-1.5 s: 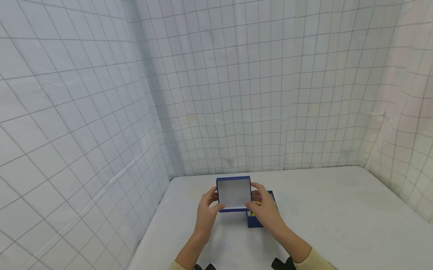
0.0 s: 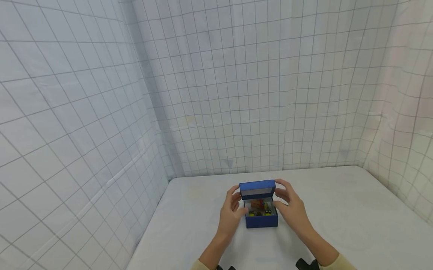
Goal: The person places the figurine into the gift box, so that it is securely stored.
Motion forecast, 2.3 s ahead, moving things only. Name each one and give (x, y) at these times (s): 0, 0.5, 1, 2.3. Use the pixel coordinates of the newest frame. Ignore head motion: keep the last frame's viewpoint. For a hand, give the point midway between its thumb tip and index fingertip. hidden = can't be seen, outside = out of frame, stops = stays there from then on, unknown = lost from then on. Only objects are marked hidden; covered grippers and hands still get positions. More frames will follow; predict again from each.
blue gift box lid: (257, 189) (259, 192) (259, 197) (259, 204)
left hand: (236, 196) (239, 198) (241, 207) (238, 210)
right hand: (268, 190) (271, 195) (269, 202) (265, 207)

